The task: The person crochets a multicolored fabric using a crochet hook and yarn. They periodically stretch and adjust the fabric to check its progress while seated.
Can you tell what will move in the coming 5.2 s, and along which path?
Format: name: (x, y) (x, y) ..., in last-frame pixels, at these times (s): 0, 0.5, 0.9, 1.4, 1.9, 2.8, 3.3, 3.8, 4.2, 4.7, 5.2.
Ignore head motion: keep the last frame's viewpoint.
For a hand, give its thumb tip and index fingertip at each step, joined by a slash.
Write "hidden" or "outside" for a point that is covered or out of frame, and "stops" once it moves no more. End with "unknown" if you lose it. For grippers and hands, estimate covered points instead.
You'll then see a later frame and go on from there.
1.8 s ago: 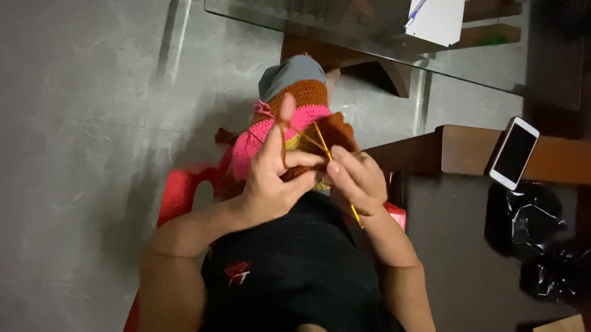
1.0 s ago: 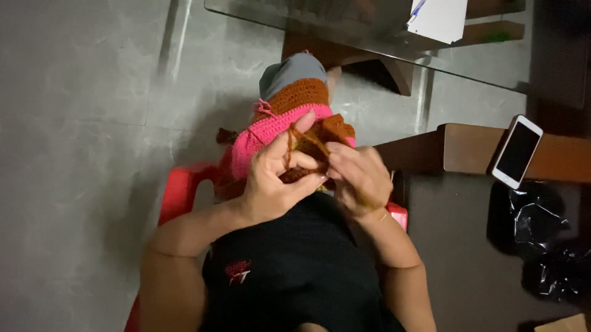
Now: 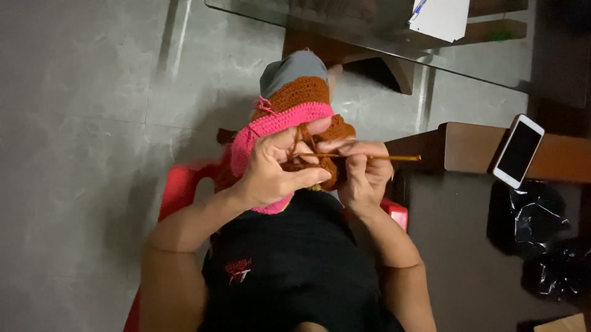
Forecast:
multicolored crochet fabric: (294, 140) (300, 152) (301, 153) (299, 144) (295, 146) (297, 144) (298, 144) (299, 151) (298, 155) (300, 140) (301, 145)
gold crochet hook: (360, 157) (394, 143) (383, 145) (364, 174) (386, 146) (380, 189) (358, 182) (384, 168) (396, 175) (342, 183) (400, 180)
brown yarn strand: (301, 132) (288, 125) (301, 129) (307, 123) (303, 128) (292, 134) (296, 137) (287, 109) (293, 133) (287, 118) (300, 124)
left hand: (329, 179)/(327, 128) (279, 116)/(271, 125) (303, 141)/(291, 110) (330, 180)/(323, 113) (318, 169)/(324, 121) (310, 170)/(314, 139) (318, 175)/(317, 149) (306, 152)/(293, 80) (294, 130)/(285, 137) (324, 174)/(289, 99) (315, 180)/(319, 114)
right hand: (361, 151)/(350, 153) (405, 135)/(389, 141) (393, 138)/(379, 143) (346, 172)/(349, 164) (395, 141)/(377, 147) (376, 193)/(359, 186) (345, 176)/(340, 172) (380, 166)/(369, 167) (399, 171)/(383, 172) (331, 178)/(330, 174) (404, 179)/(383, 177)

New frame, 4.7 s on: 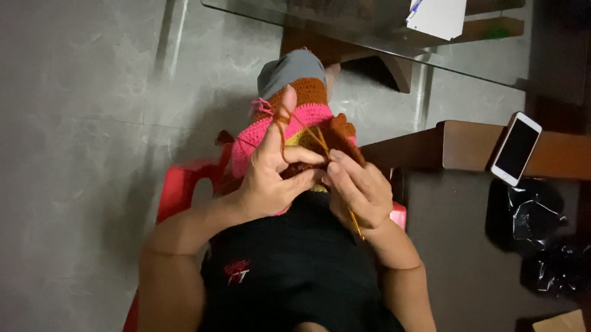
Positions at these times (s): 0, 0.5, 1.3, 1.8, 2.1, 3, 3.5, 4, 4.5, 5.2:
multicolored crochet fabric: (297, 140) (299, 144) (294, 145) (298, 147) (294, 139) (299, 146) (299, 153) (301, 150) stops
gold crochet hook: (340, 183) (398, 179) (364, 175) (382, 167) (371, 170) (356, 134) (347, 112) (351, 111) stops
brown yarn strand: (284, 118) (297, 124) (301, 128) (295, 136) (310, 153) (297, 135) (290, 125) stops
left hand: (322, 173)/(286, 98) (313, 180)/(316, 114) (331, 186)/(326, 114) (309, 180)/(321, 140) (326, 177)/(334, 150) (263, 128)/(269, 133) (313, 133)/(313, 137) stops
right hand: (329, 178)/(328, 174) (402, 178)/(382, 176) (360, 180)/(345, 168) (396, 164)/(375, 166) (364, 165)/(354, 166) (383, 294)/(379, 294) (431, 320)/outside (396, 243)/(398, 249) (398, 209)/(398, 212) (403, 202)/(400, 202)

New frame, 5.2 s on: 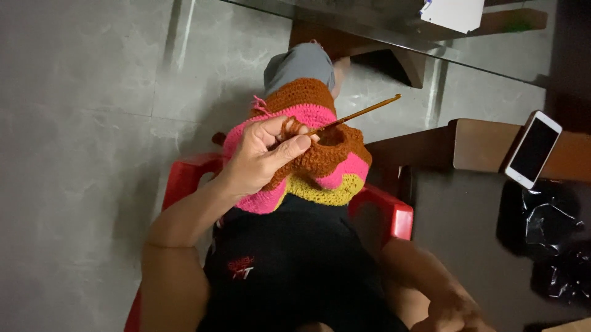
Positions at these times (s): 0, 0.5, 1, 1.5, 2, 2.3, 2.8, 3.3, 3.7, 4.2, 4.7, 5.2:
multicolored crochet fabric: (299, 153) (298, 153) (301, 149) (292, 156) (286, 153) (287, 153) (287, 153) (282, 156) (281, 159) (283, 156) (291, 162) (289, 166)
gold crochet hook: (353, 115) (351, 116) (352, 118) (344, 106) (350, 113) (356, 120) (354, 137) (360, 154) (366, 144) (339, 177) (387, 168) (373, 153)
brown yarn strand: (291, 125) (290, 125) (291, 128) (281, 123) (292, 128) (295, 131) (298, 139) (305, 148) (298, 128) (296, 129) (286, 132) (290, 133)
left hand: (314, 136)/(313, 141) (313, 137)/(312, 143) (310, 139)/(311, 144) (298, 137)/(298, 142) (311, 138)/(311, 143) (312, 142)/(315, 142) (317, 155)/(318, 150) (321, 168)/(324, 162) (312, 172)/(316, 136) (316, 174)/(314, 122) (302, 142)/(305, 137) (318, 222)/(314, 112)
right hand: (406, 207)/(403, 207) (408, 204)/(404, 201) (402, 277)/(393, 269) (370, 255)/(365, 241) (297, 192)/(302, 161) (294, 191)/(300, 163) (295, 202)/(297, 171) (349, 168)/(350, 158) (348, 141)/(343, 141) (336, 163)/(333, 154) (391, 171)/(377, 159) (382, 148)/(368, 147)

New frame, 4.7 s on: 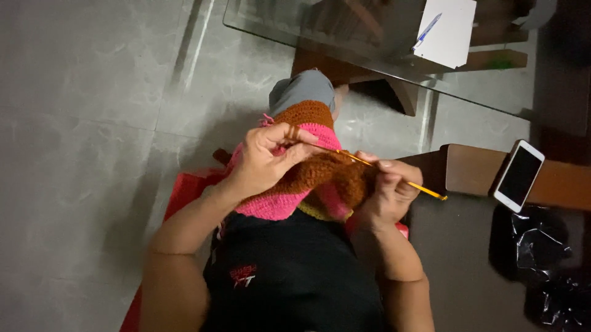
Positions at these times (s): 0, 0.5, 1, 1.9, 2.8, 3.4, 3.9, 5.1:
multicolored crochet fabric: (300, 166) (300, 168) (298, 168) (295, 167) (293, 181) (293, 184) (304, 169) (301, 167)
gold crochet hook: (390, 175) (377, 161) (382, 156) (384, 203) (420, 218) (418, 225) (386, 156) (357, 187)
brown yarn strand: (297, 137) (306, 134) (300, 134) (297, 145) (320, 296) (342, 266) (303, 120) (299, 123)
left hand: (313, 147)/(315, 142) (328, 218)/(328, 115) (320, 190)/(322, 122) (319, 182)/(323, 149) (315, 304)/(347, 315) outside/(335, 328) (331, 183)/(308, 102) (331, 191)/(305, 109)
right hand: (394, 177)/(381, 167) (386, 155)/(372, 155) (381, 150)/(367, 156) (354, 209)/(351, 197) (406, 228)/(386, 237) (405, 233)/(410, 233) (386, 147)/(376, 155) (343, 180)/(333, 173)

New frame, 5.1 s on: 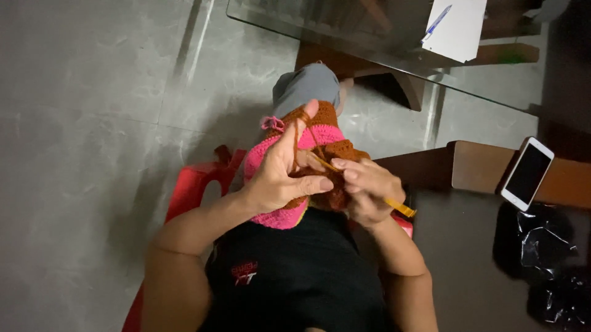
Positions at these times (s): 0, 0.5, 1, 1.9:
gold crochet hook: (362, 185) (345, 192) (402, 184) (373, 195)
brown yarn strand: (303, 118) (307, 127) (315, 140) (302, 129)
left hand: (336, 189)/(309, 104) (330, 192)/(316, 116) (324, 193)/(338, 136) (337, 185)/(309, 112)
right hand: (347, 178)/(338, 171) (339, 188)/(335, 181) (405, 185)/(382, 185) (356, 185)/(353, 183)

